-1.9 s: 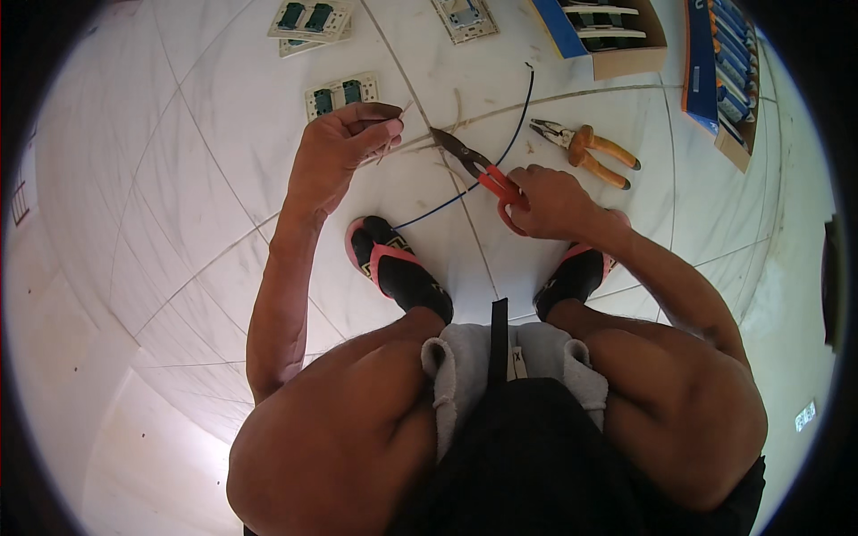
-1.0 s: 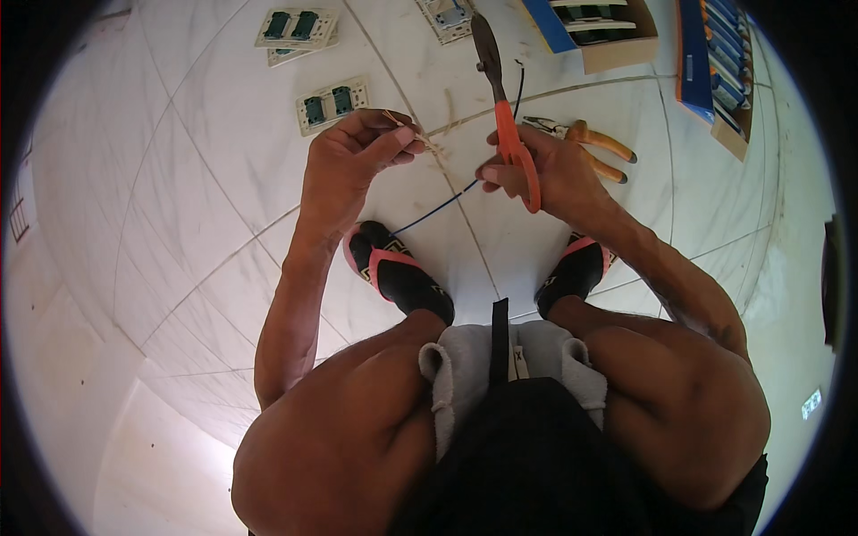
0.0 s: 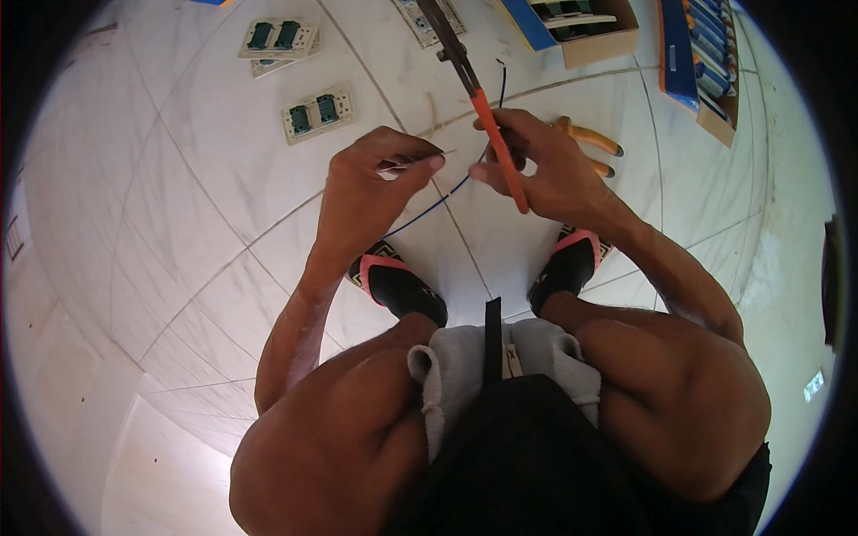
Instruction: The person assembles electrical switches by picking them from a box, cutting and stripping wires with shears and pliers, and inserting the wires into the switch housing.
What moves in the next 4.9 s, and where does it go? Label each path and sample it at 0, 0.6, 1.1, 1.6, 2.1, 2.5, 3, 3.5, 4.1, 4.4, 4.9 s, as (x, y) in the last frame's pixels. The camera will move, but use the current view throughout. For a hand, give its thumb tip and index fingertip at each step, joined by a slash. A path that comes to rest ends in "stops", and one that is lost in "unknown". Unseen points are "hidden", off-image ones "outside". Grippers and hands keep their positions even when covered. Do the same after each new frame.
red-handled shears: (479, 98) (463, 167) stops
short white wire: (414, 162) (375, 131) hidden hidden hidden hidden hidden hidden hidden hidden hidden
left hand: (433, 164)/(431, 153) (373, 135)/(370, 125) (378, 152)/(380, 137) (379, 157)/(383, 143) (379, 157)/(381, 142) (376, 157)/(380, 140) (374, 157)/(375, 141) (377, 160)/(379, 143) (376, 161)/(381, 146) (377, 160)/(387, 147) (378, 159)/(390, 144)
right hand: (476, 183)/(484, 130) (495, 265)/(495, 159) (492, 260)/(491, 157) (491, 250)/(489, 158) (491, 253)/(491, 156) (494, 248)/(490, 157) (501, 229)/(491, 156) (496, 247)/(494, 157) (501, 240)/(492, 156) stops

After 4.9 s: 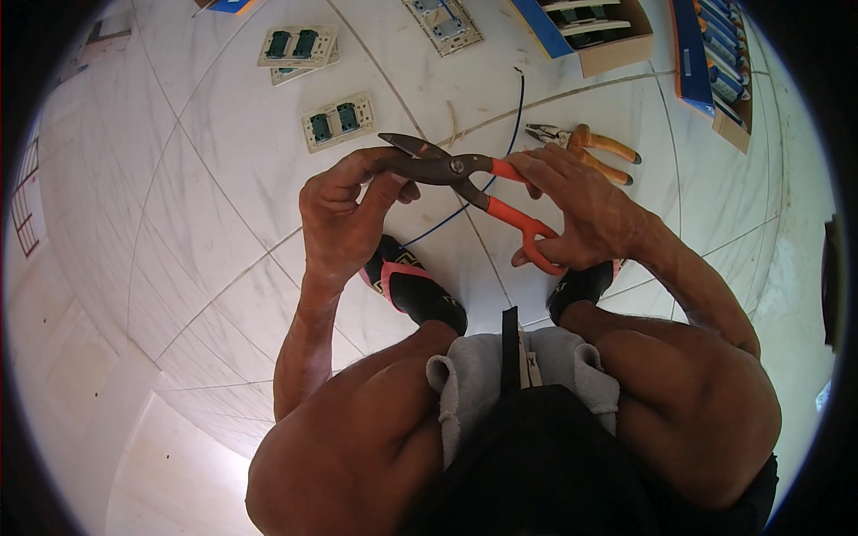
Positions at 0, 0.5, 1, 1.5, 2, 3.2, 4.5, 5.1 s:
orange-handled pliers: (581, 143) (581, 143) (581, 143) (581, 143) (581, 143) (581, 143) (577, 143) (560, 172)
short white wire: hidden hidden hidden hidden (412, 160) (396, 173) (427, 165) (421, 186)
left hand: (401, 169)/(412, 153) (402, 167)/(414, 153) (396, 178)/(408, 165) (398, 173)/(411, 163) (396, 172)/(415, 158) (397, 163)/(404, 156) (425, 170)/(425, 161) (413, 155)/(412, 149)
right hand: (525, 249)/(515, 165) (530, 236)/(519, 163) (533, 233)/(519, 160) (535, 237)/(519, 166) (525, 264)/(515, 188) (515, 250)/(520, 173) (585, 168)/(581, 122) (584, 205)/(576, 183)

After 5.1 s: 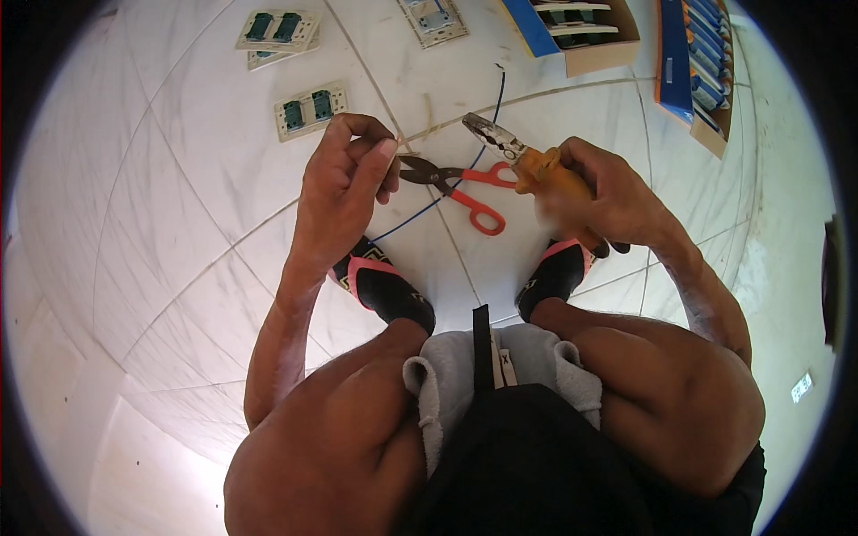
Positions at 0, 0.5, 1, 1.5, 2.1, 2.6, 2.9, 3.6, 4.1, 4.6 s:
orange-handled pliers: (536, 167) (536, 197) (531, 208) (528, 209) (529, 202) (525, 194) (528, 192) (530, 200) (532, 209) (531, 213)
short white wire: (394, 178) (389, 195) (412, 179) (408, 180) (398, 178) (394, 184) (395, 190) (393, 179) (402, 184) (398, 189)
left hand: (387, 145)/(386, 139) (407, 169)/(404, 155) (418, 177)/(420, 167) (416, 177)/(422, 169) (416, 184)/(422, 170) (414, 188)/(416, 187) (418, 196)/(418, 182) (407, 190)/(414, 175) (409, 193)/(415, 180) (407, 192)/(418, 182)
right hand: (559, 201)/(550, 180) (564, 229)/(558, 203) (560, 236)/(534, 212) (558, 233)/(536, 214) (544, 235)/(542, 218) (549, 220)/(552, 195) (549, 220)/(552, 191) (557, 227)/(560, 199) (549, 240)/(559, 211) (550, 243)/(549, 214)

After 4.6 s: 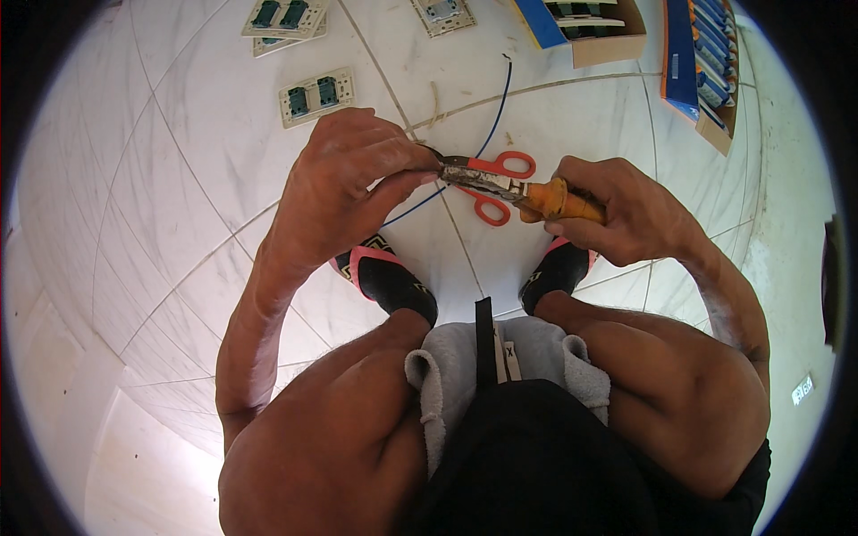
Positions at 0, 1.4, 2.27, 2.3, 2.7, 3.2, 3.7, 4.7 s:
orange-handled pliers: (539, 200) (540, 194) (513, 128) (514, 128) (527, 122) (518, 135) (531, 197) (531, 201)
short white wire: (405, 172) (402, 165) (451, 146) (452, 146) (464, 155) (437, 157) (391, 152) (403, 165)
left hand: (414, 175)/(426, 165) (418, 169)/(422, 165) (410, 127)/(419, 121) (410, 127)/(419, 122) (419, 158)/(422, 135) (447, 165)/(447, 145) (409, 158)/(410, 141) (414, 177)/(419, 160)
right hand: (558, 230)/(558, 202) (558, 223)/(568, 200) (503, 168)/(495, 145) (504, 168)/(496, 146) (509, 163)/(508, 143) (517, 179)/(512, 160) (569, 238)/(527, 207) (551, 240)/(531, 216)

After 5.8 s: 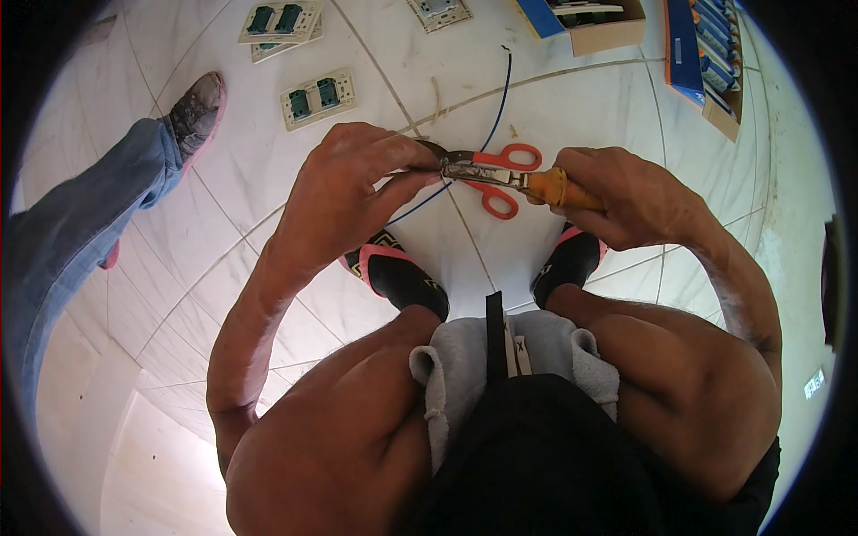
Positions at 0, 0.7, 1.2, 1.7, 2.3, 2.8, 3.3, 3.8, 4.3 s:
orange-handled pliers: (540, 186) (549, 198) (548, 205) (543, 199) (534, 170) (540, 161) (547, 199) (545, 212) (540, 204)
short white wire: (401, 173) (406, 170) (411, 173) (406, 177) (425, 202) (419, 208) (403, 178) (400, 175) (412, 191)
left hand: (424, 182)/(426, 164) (414, 176)/(425, 159) (421, 181)/(432, 168) (423, 184)/(428, 167) (435, 190)/(434, 192) (436, 184)/(444, 205) (427, 178)/(427, 171) (427, 188)/(430, 178) (427, 196)/(433, 192)
right hand: (571, 212)/(563, 183) (578, 232)/(544, 204) (580, 240)/(551, 225) (566, 227)/(552, 203) (570, 177)/(563, 159) (576, 164)/(565, 144) (583, 234)/(561, 209) (575, 248)/(549, 222) (574, 223)/(564, 196)

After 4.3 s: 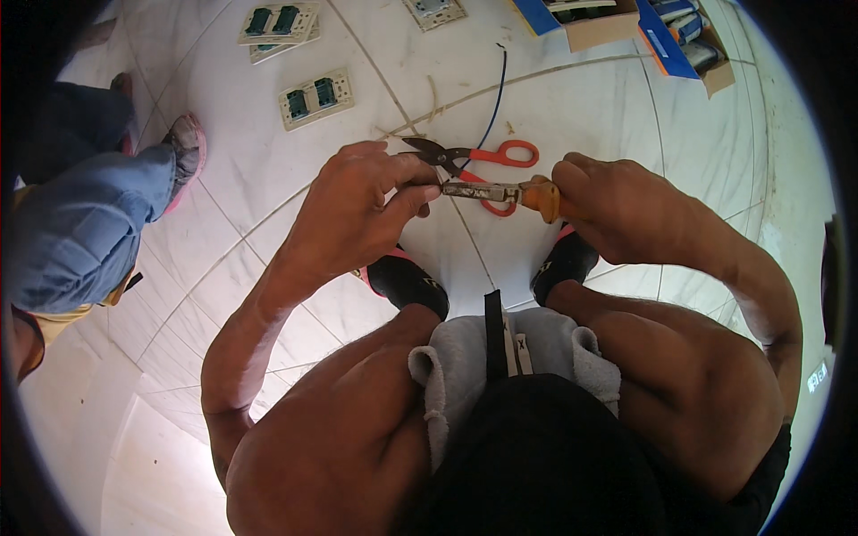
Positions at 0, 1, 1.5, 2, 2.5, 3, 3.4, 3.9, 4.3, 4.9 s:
orange-handled pliers: (538, 197) (568, 105) (562, 102) (542, 102) (485, 107) stops
short white wire: (409, 186) (398, 144) (414, 143) (447, 110) (338, 120) (308, 162) (305, 163) (301, 140) (310, 120) (306, 101)
left hand: (425, 191)/(430, 187) (405, 145)/(419, 147) (387, 113)/(398, 112) (399, 91)/(406, 90) (298, 126)/(326, 123) (268, 172)/(294, 169) (263, 164)/(275, 148) (283, 158)/(285, 152) (293, 145)/(297, 144) (315, 127)/(312, 128)
right hand: (572, 217)/(562, 190) (574, 128)/(585, 103) (567, 127)/(578, 103) (504, 128)/(498, 97) (374, 114)/(362, 113) (330, 151)/(322, 152) (325, 158)/(325, 168) (318, 112)/(321, 130) (329, 109)/(335, 103) (314, 87)/(333, 75)

